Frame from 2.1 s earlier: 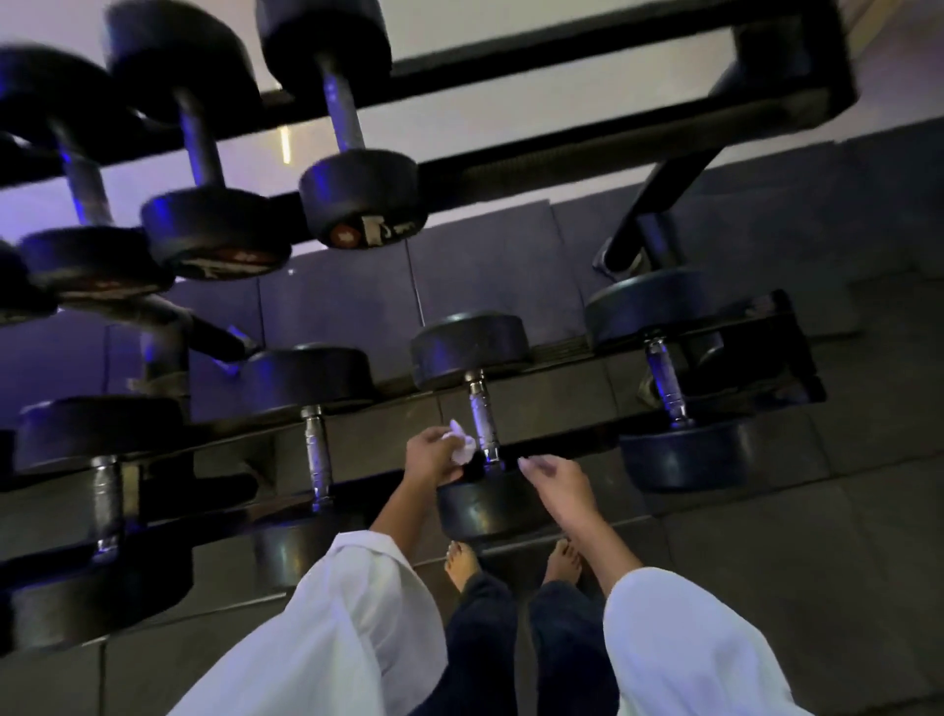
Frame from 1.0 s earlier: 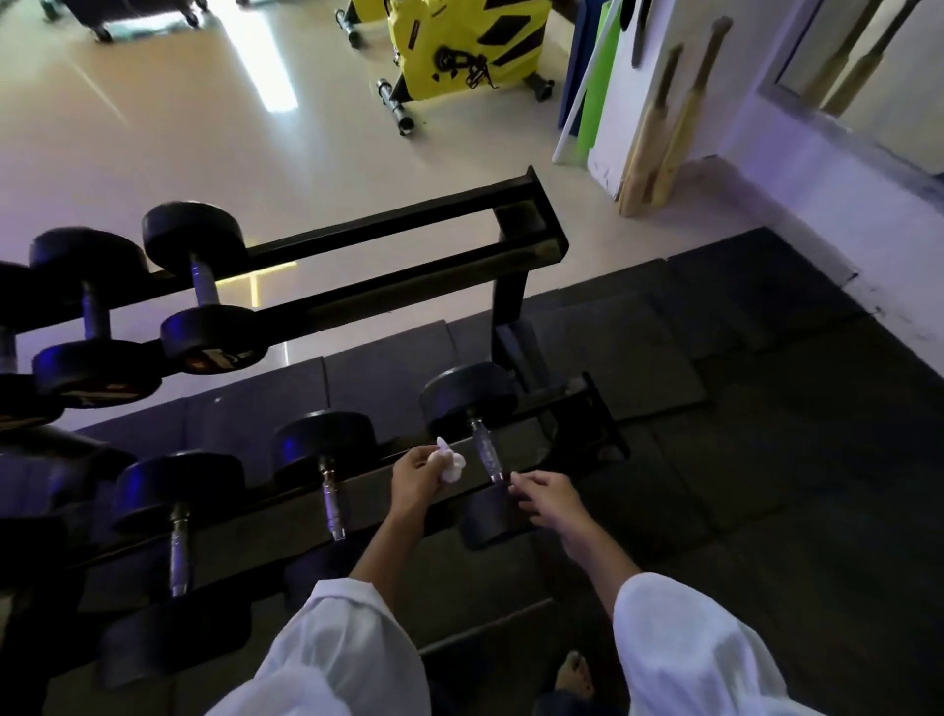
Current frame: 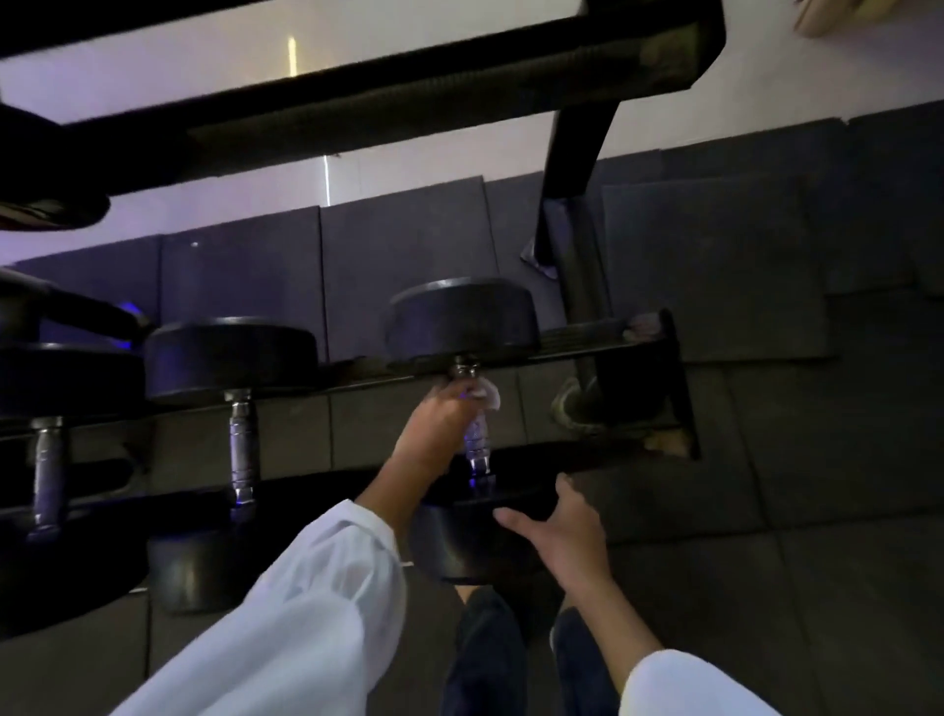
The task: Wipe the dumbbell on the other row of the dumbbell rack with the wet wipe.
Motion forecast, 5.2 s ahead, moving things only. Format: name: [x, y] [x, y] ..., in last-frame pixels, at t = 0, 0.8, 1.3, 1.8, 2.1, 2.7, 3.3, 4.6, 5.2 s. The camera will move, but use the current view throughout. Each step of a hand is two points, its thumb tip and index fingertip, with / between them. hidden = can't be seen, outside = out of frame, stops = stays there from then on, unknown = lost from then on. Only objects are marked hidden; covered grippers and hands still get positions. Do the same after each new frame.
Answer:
crumpled white wet wipe: [485, 393] hidden hidden [479, 423] [484, 417] [493, 406] hidden [503, 463] [514, 464]
left hand: [470, 433]/[479, 416] [454, 407]/[464, 402] [457, 435]/[461, 436] [479, 432]/[486, 429] [490, 462]/[476, 461] [477, 415]/[477, 423] [459, 436]/[471, 429] [492, 451]/[507, 447] [508, 444]/[518, 445]

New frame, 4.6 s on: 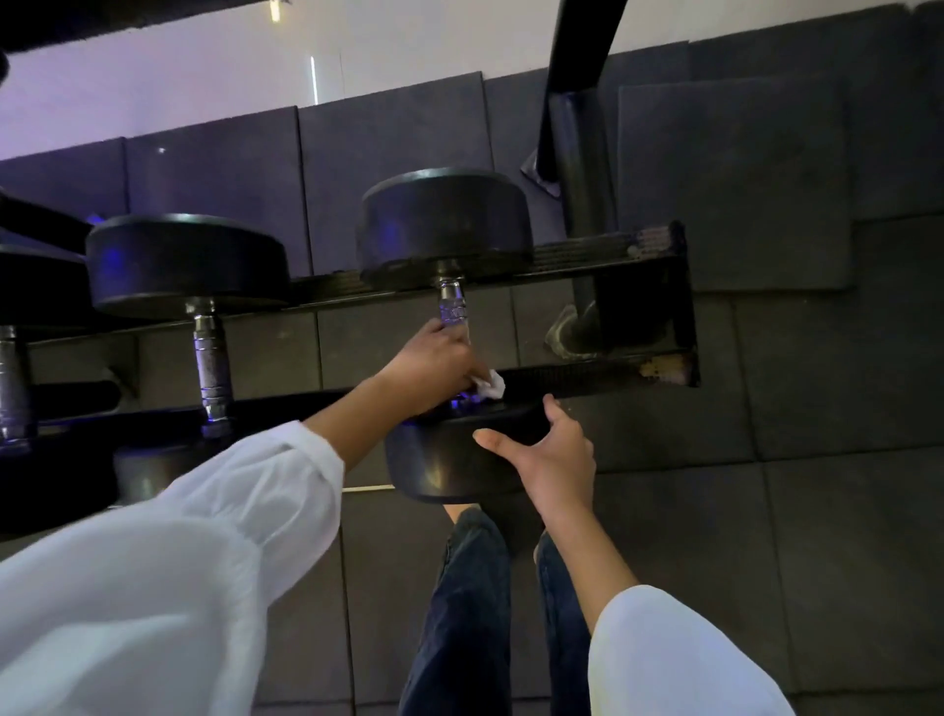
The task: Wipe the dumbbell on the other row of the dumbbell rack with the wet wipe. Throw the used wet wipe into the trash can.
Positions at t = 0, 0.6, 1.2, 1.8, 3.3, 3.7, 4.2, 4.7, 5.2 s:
crumpled white wet wipe: [488, 385] [500, 387] [414, 319] [438, 292] [476, 279] [436, 289] [429, 300] [258, 334] outside
left hand: [475, 372]/[493, 369] [494, 365]/[506, 367] [419, 323]/[414, 318] [450, 300]/[437, 291] [469, 305]/[483, 289] [439, 301]/[438, 289] [436, 302]/[436, 303] [279, 334]/[272, 317] outside
right hand: [478, 426]/[549, 384] [478, 426]/[549, 384] [478, 426]/[550, 385] [473, 427]/[549, 384] [476, 429]/[550, 386] [477, 430]/[548, 386] [477, 432]/[546, 390] [363, 428]/[390, 409] unknown

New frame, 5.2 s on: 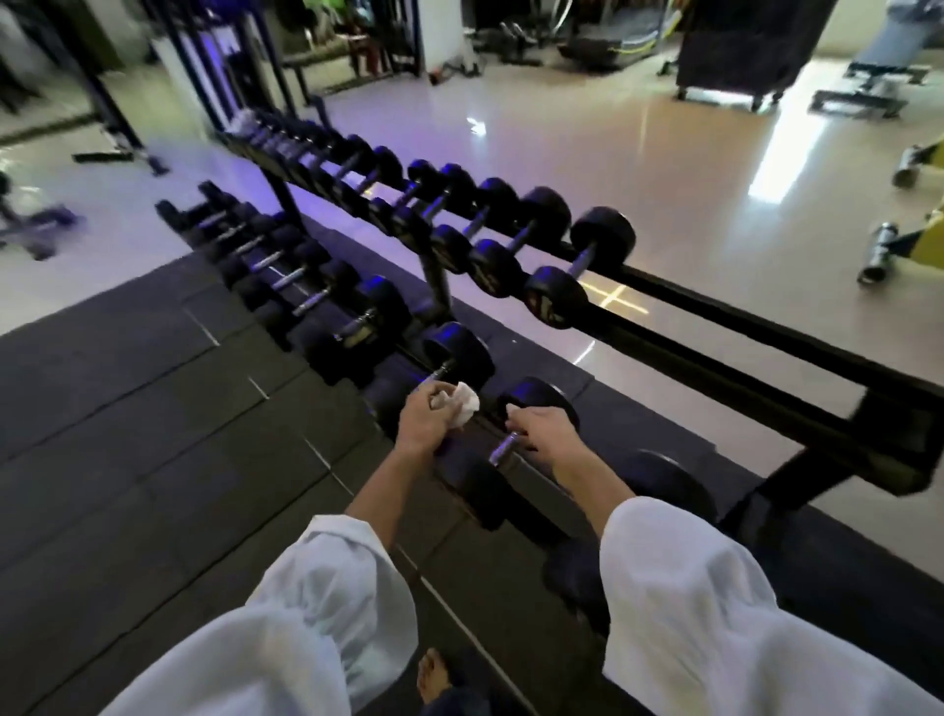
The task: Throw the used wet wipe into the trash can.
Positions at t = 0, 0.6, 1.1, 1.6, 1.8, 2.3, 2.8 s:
crumpled white wet wipe: [459, 403] [95, 353] [64, 263] [48, 200] [30, 184] [26, 165] [37, 142]
left hand: [459, 402]/[455, 397] [85, 358]/[88, 347] [59, 263]/[61, 258] [45, 199]/[45, 196] [28, 182]/[28, 180] [24, 163]/[26, 161] [38, 142]/[40, 141]
right hand: [504, 410]/[505, 429] [126, 328]/[141, 347] [88, 242]/[96, 259] [66, 184]/[79, 198] [48, 173]/[59, 186] [50, 158]/[53, 164] [59, 140]/[64, 149]

